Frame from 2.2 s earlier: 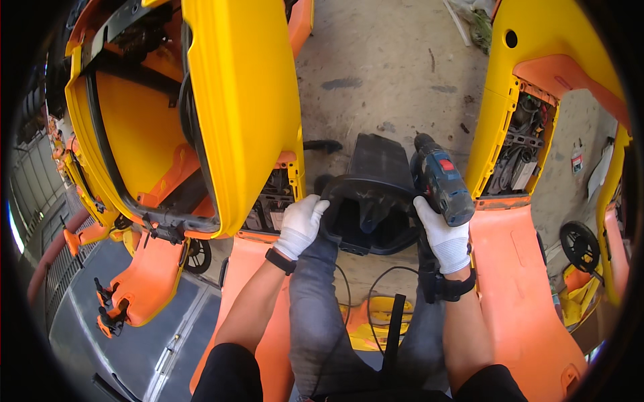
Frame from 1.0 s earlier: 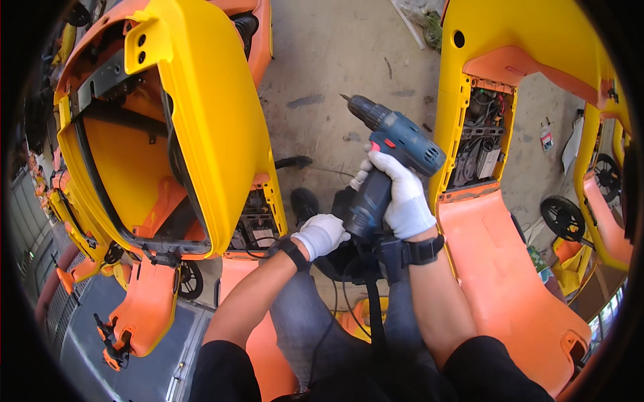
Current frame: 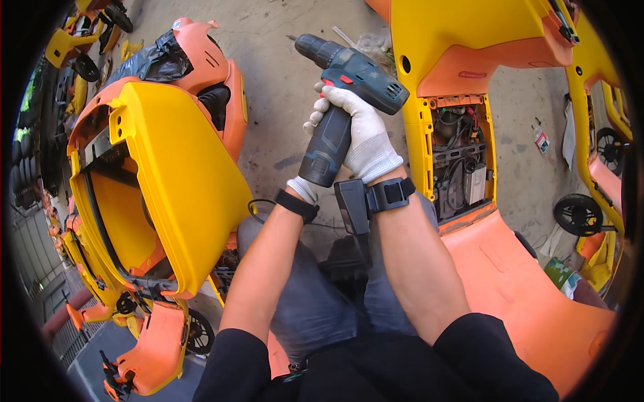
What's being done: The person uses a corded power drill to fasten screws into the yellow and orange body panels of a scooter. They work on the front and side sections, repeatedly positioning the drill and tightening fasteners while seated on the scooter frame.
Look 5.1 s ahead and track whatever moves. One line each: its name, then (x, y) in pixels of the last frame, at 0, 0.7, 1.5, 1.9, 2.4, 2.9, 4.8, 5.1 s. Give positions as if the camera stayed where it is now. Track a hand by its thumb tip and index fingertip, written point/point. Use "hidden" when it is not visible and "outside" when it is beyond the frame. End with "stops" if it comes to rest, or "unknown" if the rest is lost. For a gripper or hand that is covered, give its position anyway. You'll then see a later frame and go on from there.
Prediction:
blue power drill: (352, 80) (330, 118) (304, 167) (301, 129) (326, 126) (402, 183) (410, 193) (394, 201)
left hand: (353, 150)/(356, 135) (251, 118)/(266, 119) (231, 91)/(245, 84) (225, 93)/(243, 85) (238, 85)/(250, 80) (303, 94)/(308, 100) (306, 91)/(311, 111) (309, 92)/(311, 116)
right hand: (331, 88)/(321, 88) (311, 121)/(307, 124) (287, 188)/(285, 189) (269, 148)/(270, 152) (303, 148)/(306, 143) (383, 215)/(373, 194) (372, 234)/(384, 199) (384, 239)/(400, 193)

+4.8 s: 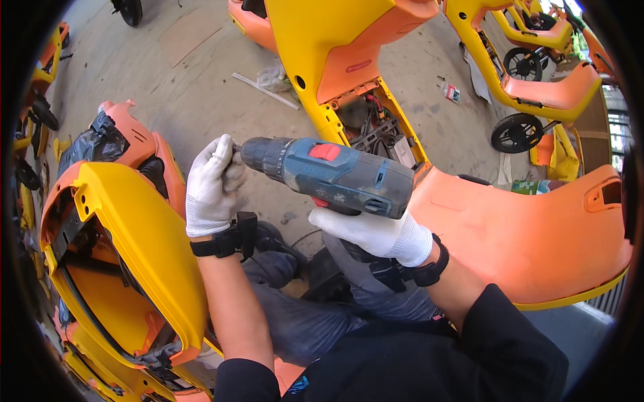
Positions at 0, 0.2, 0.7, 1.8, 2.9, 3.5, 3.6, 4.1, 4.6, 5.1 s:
blue power drill: (332, 176) (321, 186) (322, 195) (335, 189) (364, 168) (363, 175) (363, 175) (364, 175) (366, 173) (384, 157)
small screw: (234, 147) hidden hidden (259, 145) (276, 137) (285, 144) (285, 143) (283, 143) (286, 143) (303, 144)
left hand: (224, 134)/(233, 149) (226, 134)/(235, 153) (233, 131)/(242, 150) (252, 132)/(256, 148) (267, 124)/(274, 138) (278, 130)/(283, 150) (279, 131)/(283, 150) (276, 129)/(281, 150) (279, 130)/(285, 148) (298, 133)/(301, 149)
right hand: (317, 221)/(314, 190) (329, 221)/(323, 178) (337, 219)/(329, 176) (352, 208)/(342, 165) (363, 198)/(356, 178) (366, 198)/(358, 171) (366, 198)/(358, 172) (366, 195)/(363, 178) (368, 198)/(361, 176) (378, 191)/(375, 174)

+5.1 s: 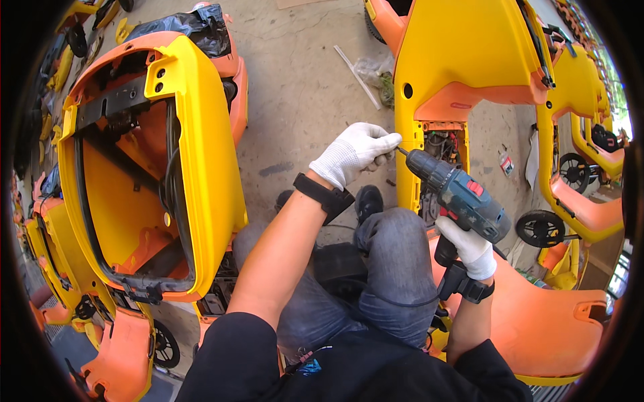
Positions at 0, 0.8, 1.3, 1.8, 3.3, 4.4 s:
blue power drill: (460, 197) (464, 190) (465, 190) (466, 190) (507, 182) (497, 172)
small screw: (397, 148) (409, 151) (412, 151) (413, 152) (482, 148) (467, 143)
left hand: (399, 137)/(392, 151) (408, 140)/(403, 151) (416, 138)/(411, 155) (402, 122)/(406, 157) (392, 151)/(390, 158) unknown
right hand: (441, 221)/(445, 207) (454, 213)/(446, 201) (457, 216)/(449, 203) (459, 217)/(450, 205) (499, 188)/(496, 186) (488, 175)/(484, 176)

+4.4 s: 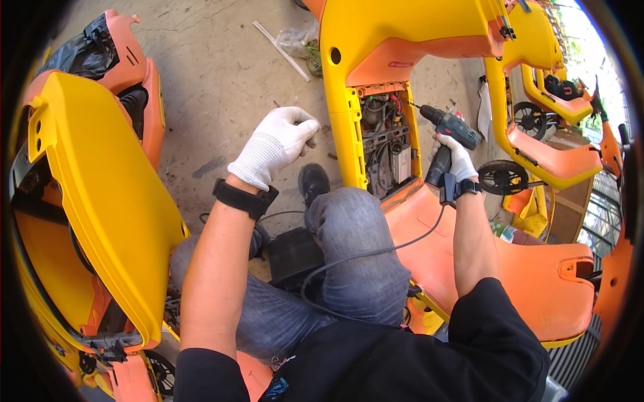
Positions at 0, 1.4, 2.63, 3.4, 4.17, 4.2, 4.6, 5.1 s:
blue power drill: (450, 131) (450, 110) (472, 109) (373, 93) (336, 93) (333, 95) (321, 105) (322, 107)
right hand: (440, 135)/(436, 136) (437, 125)/(441, 128) (456, 123)/(456, 117) (337, 119)/(326, 121) (309, 116)/(298, 122) (306, 115)/(296, 123) (302, 137)/(288, 125) (300, 142)/(287, 129)

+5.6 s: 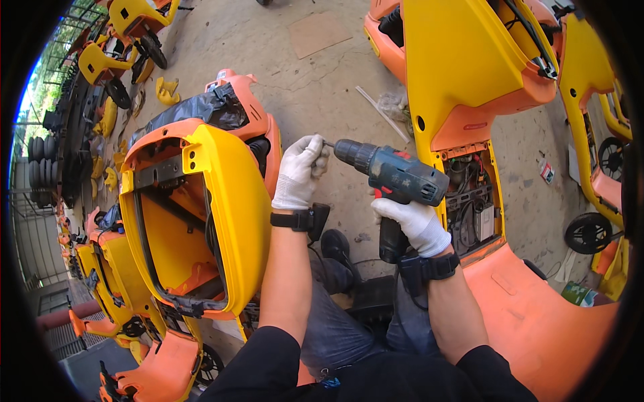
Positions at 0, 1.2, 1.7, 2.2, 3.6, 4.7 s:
blue power drill: (395, 178) (398, 172) (443, 175) (532, 235) (522, 258) (524, 249)
small screw: (325, 143) (326, 143) (362, 133) (508, 188) hidden hidden
left hand: (315, 136)/(322, 142) (312, 130)/(327, 142) (314, 127)/(332, 136) (331, 137)/(338, 126) (328, 132)/(336, 129) (324, 136)/(333, 133)
right hand: (376, 201)/(377, 188) (381, 202)/(380, 189) (429, 203)/(418, 193) (519, 236)/(516, 234) (514, 247)/(510, 253) (515, 245)/(513, 253)

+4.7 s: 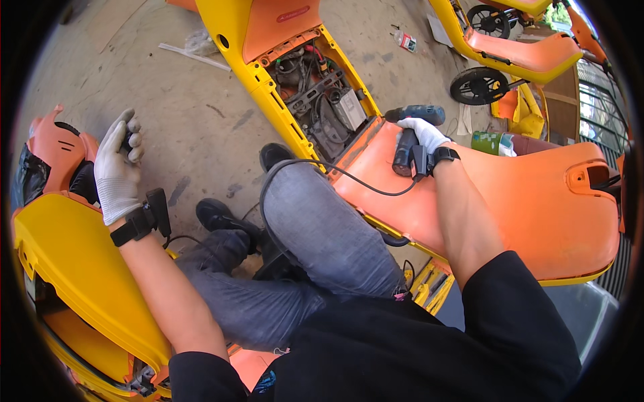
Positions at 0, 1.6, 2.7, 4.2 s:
blue power drill: (413, 121) (228, 103) (246, 78) (208, 64)
black plastic bin: (277, 259) (277, 259) (273, 253) (262, 225)
left hand: (121, 122)/(131, 111) (130, 118)/(140, 115) (298, 265)/(279, 259) (305, 263)/(307, 259)
right hand: (399, 121)/(401, 129) (228, 129)/(215, 128) (241, 109)/(236, 115) (191, 96)/(187, 107)

